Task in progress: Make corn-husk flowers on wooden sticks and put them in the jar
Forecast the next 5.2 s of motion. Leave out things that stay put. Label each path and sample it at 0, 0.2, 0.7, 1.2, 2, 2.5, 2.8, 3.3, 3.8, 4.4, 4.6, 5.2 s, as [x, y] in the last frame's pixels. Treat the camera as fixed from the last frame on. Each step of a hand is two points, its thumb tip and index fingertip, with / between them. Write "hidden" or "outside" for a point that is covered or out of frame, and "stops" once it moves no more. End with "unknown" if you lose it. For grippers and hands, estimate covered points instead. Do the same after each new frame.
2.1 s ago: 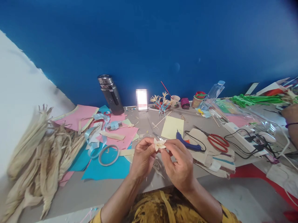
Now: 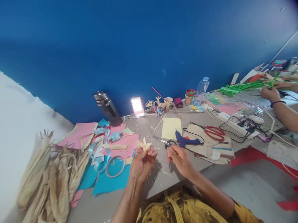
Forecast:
corn-husk flower on a stick: [145, 146] [131, 149] [124, 149] [90, 164] [109, 159] [118, 164] [127, 160] [132, 156] [146, 156] [149, 146] [151, 145] [160, 146]
left hand: [148, 148]/[144, 150] [135, 151]/[130, 154] [129, 153]/[124, 155] [98, 165]/[90, 171] [114, 164]/[107, 167] [120, 168]/[113, 172] [127, 164]/[122, 167] [132, 160]/[128, 163] [145, 159]/[139, 155] [150, 151]/[145, 151] [150, 151]/[146, 150] [157, 150]/[155, 149]
right hand: [168, 148]/[170, 160] [168, 148]/[169, 154] [157, 156]/[158, 152] [225, 155]/[233, 173] [214, 189]/[219, 199] [149, 162]/[147, 158] [152, 158]/[151, 159] [169, 157]/[166, 163] [193, 166]/[194, 171] [170, 161]/[164, 161] [164, 168]/[162, 168] [159, 151]/[159, 152]

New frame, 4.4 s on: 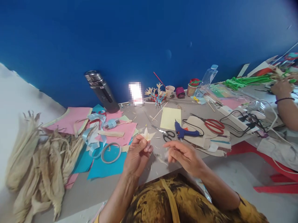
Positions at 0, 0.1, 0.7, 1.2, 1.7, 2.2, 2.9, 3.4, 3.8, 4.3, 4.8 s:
corn-husk flower on a stick: [147, 136] [149, 135] [159, 136] [161, 138] [162, 139] [163, 143] [167, 144] [167, 146] [165, 144] [162, 146] [146, 136]
left hand: [148, 141]/[143, 141] [149, 140]/[144, 140] [156, 140]/[153, 139] [158, 141]/[154, 139] [159, 143]/[154, 139] [162, 146]/[155, 137] [164, 147]/[155, 139] [163, 145]/[163, 147] [164, 148]/[163, 147] [163, 147]/[163, 145] [150, 136]/[149, 141]
right hand: [169, 151]/[162, 151] [162, 158]/[160, 157] [158, 141]/[157, 142] [160, 143]/[160, 144] [161, 144]/[161, 145] [161, 148]/[162, 148] [162, 150]/[164, 147] [164, 150]/[164, 147] [164, 148]/[163, 149] [162, 150]/[159, 145] [168, 145]/[165, 146]

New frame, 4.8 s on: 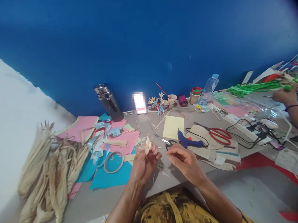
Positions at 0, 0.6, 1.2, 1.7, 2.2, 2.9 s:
corn-husk flower on a stick: [147, 146] [142, 135] [155, 134] [156, 139] [154, 136] [143, 122]
left hand: [151, 146]/[150, 151] [146, 140]/[145, 143] [157, 138]/[155, 143] [159, 142]/[156, 147] [156, 142]/[155, 146] [143, 127]/[142, 128]
right hand: [169, 156]/[167, 157] [170, 155]/[168, 158] [168, 151]/[165, 152] [166, 147]/[164, 151] [169, 152]/[167, 155] [173, 157]/[172, 161]

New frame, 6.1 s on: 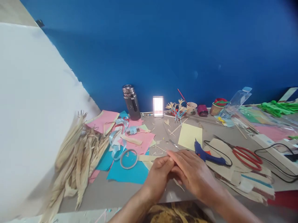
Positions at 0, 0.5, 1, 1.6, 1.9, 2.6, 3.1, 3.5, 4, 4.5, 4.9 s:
roll of white tape: [129, 159] [129, 159] [129, 159] [129, 159] [132, 157] [170, 157] [175, 165] [183, 175] [179, 176] [175, 177] [173, 176]
right hand: [175, 170]/[166, 157] [190, 172]/[185, 149] [194, 171]/[184, 168] [212, 169]/[211, 183] [197, 170]/[198, 183] [178, 154]/[171, 154] [180, 156]/[173, 155] [180, 157]/[175, 165] [178, 161]/[171, 162] [173, 163]/[166, 163] [172, 161]/[166, 162]

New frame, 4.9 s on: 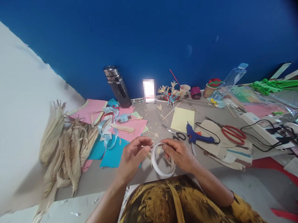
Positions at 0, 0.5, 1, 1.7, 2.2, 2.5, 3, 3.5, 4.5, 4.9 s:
roll of white tape: [163, 160] [146, 144] [138, 147] [148, 146] [131, 142] [124, 146] stops
black-handled scissors: [176, 135] [174, 134] [176, 139] [162, 142] [153, 143] [154, 146] [161, 146] [168, 143] [161, 137] [161, 137]
small piece of white tape: hidden hidden hidden hidden hidden hidden hidden [150, 137] [163, 149] [162, 151]
left hand: [149, 147]/[151, 143] [146, 148]/[143, 150] [136, 139]/[135, 144] [152, 146]/[151, 137] [137, 144]/[135, 136] [131, 141]/[133, 135] [127, 134]/[127, 136] [149, 135]/[147, 139] [162, 148]/[163, 150] [161, 151]/[161, 153]
right hand: [163, 146]/[157, 147] [178, 139]/[178, 139] [179, 143]/[178, 143] [164, 149]/[168, 142] [156, 149]/[163, 148] [160, 150]/[165, 150] [165, 154]/[168, 148] [174, 150]/[175, 148] [165, 151]/[165, 147] [163, 152]/[164, 150]

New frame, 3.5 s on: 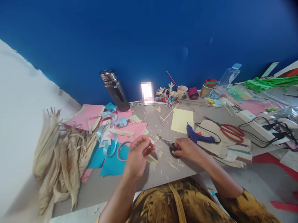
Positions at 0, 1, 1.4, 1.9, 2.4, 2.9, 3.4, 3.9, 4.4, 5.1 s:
black-handled scissors: [170, 146] [164, 142] stops
small piece of white tape: [152, 142] [167, 153] [166, 156] [166, 156] [164, 152] [166, 147] stops
left hand: [151, 139]/[150, 144] [165, 152]/[166, 154] [165, 156]/[165, 157] [166, 158]/[165, 159] [162, 157]/[161, 160] [163, 150]/[163, 150] [164, 151]/[163, 154] stops
right hand: [176, 152]/[177, 150] [169, 155]/[168, 151] [168, 157]/[168, 154] [168, 158]/[168, 155] [167, 153]/[168, 154] [167, 148]/[168, 151] [166, 150]/[167, 156] stops

